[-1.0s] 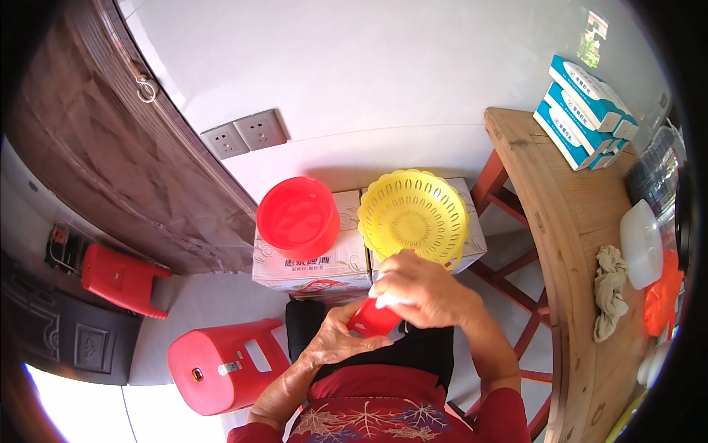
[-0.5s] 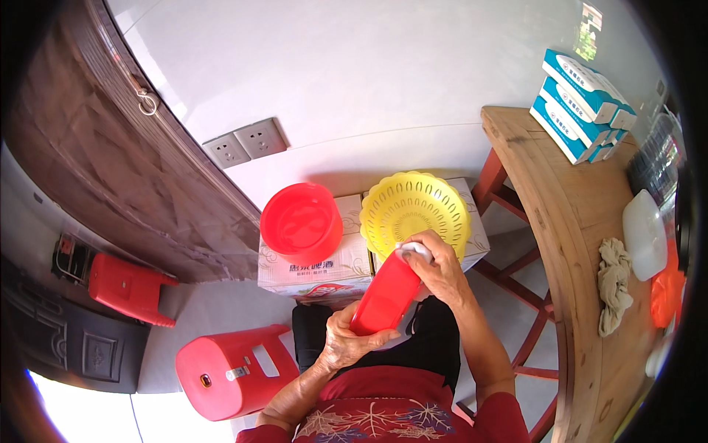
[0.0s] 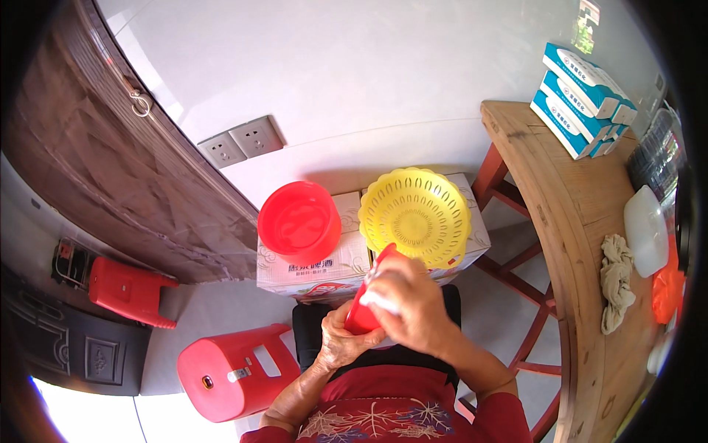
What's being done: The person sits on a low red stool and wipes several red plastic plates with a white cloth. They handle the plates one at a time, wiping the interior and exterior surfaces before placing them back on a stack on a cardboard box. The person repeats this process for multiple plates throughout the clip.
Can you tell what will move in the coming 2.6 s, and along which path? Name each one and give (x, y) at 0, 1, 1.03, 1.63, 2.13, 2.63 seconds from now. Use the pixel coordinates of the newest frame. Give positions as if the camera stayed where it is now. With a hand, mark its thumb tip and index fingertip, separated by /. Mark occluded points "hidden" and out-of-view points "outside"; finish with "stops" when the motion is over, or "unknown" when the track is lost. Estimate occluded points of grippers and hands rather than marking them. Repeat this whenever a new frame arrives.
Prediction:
red plastic plate: (368, 293) (380, 303) (380, 301) (372, 285) (350, 290) (356, 283)
white cloth: (377, 299) (397, 276) (400, 272) (363, 291) (406, 295) (402, 265)
left hand: (391, 331)/(376, 300) (395, 341)/(388, 311) (395, 341)/(389, 312) (383, 339)/(374, 316) (325, 328)/(322, 284) (313, 304)/(333, 270)
right hand: (372, 303)/(375, 290) (389, 286)/(388, 268) (390, 282)/(390, 265) (364, 313)/(365, 290) (405, 269)/(394, 256) (403, 264)/(403, 237)

